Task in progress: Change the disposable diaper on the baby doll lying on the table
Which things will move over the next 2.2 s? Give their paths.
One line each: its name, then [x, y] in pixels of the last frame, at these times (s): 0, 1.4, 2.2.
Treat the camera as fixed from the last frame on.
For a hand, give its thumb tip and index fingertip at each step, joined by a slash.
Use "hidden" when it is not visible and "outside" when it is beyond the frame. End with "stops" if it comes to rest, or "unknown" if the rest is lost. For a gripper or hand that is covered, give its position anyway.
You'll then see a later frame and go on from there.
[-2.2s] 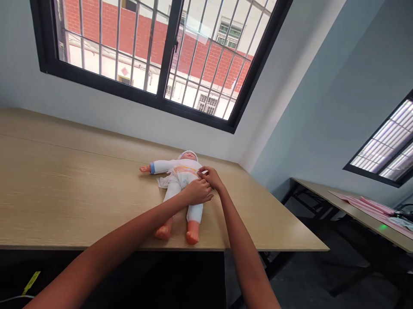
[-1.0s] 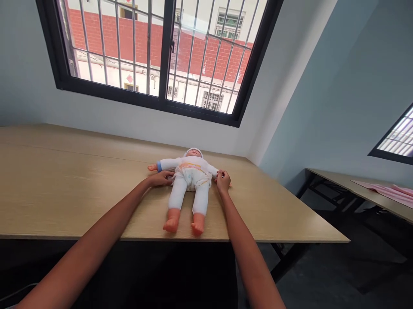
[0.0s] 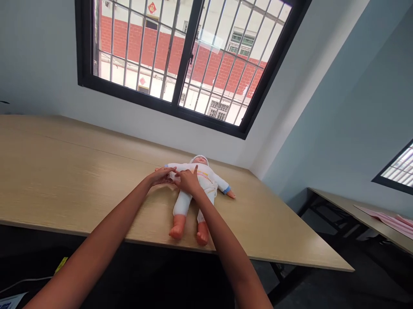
right hand: [174, 182]/[174, 180] [173, 182]/[180, 179] [195, 170]/[194, 173]

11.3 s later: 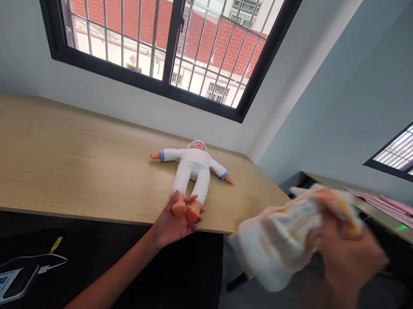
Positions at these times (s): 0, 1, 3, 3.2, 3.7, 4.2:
baby doll in white outfit: [194, 168] [201, 153] [198, 169] stops
white disposable diaper with orange print: hidden [239, 202] hidden [193, 191] stops
left hand: [179, 192]/[196, 198] [198, 123]/[214, 131] [187, 193]/[205, 203] [182, 201]/[200, 207] [175, 220]/[181, 229] [180, 208]/[181, 190]

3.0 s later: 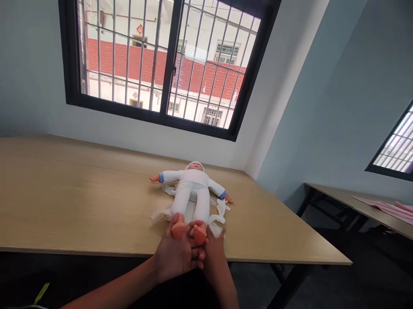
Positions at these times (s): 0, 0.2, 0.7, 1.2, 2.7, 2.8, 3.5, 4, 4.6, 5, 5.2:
left hand: [183, 216]/[201, 225] [179, 225]/[196, 230] [171, 246]/[177, 256] [178, 234]/[178, 213] [172, 233]/[172, 237] [172, 235]/[171, 237] [211, 270]/[215, 255] [208, 261]/[213, 259] [214, 261]/[211, 259] [212, 260]/[207, 262] [211, 261]/[207, 263]

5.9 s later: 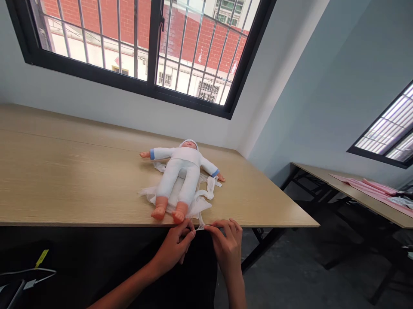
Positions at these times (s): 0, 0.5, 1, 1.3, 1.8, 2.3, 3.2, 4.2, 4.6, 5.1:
left hand: [198, 230]/[193, 236] [196, 230]/[191, 236] [194, 229]/[189, 235] [193, 229]/[188, 236] [191, 230]/[188, 236] [194, 244]/[187, 254] [207, 251]/[215, 231] [203, 262]/[206, 270] [171, 227]/[180, 233] [160, 173]/[156, 172]
right hand: [215, 231]/[205, 230] [223, 228]/[215, 226] [231, 220]/[224, 219] [231, 213]/[226, 212] [228, 207]/[227, 206] [229, 207]/[227, 207] [220, 228]/[217, 228] [213, 231]/[212, 229] [217, 233]/[209, 234] [203, 232]/[201, 238]

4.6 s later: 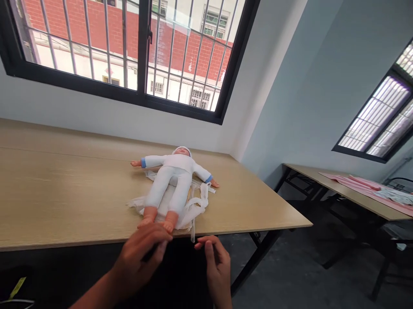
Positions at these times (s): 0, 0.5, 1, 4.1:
left hand: [161, 239]/[170, 245] [150, 182]/[147, 181] [166, 189]/[159, 179] [149, 201]/[167, 191]
right hand: [210, 241]/[203, 242] [196, 241]/[195, 247] [175, 250]/[171, 265] [195, 211]/[187, 197]

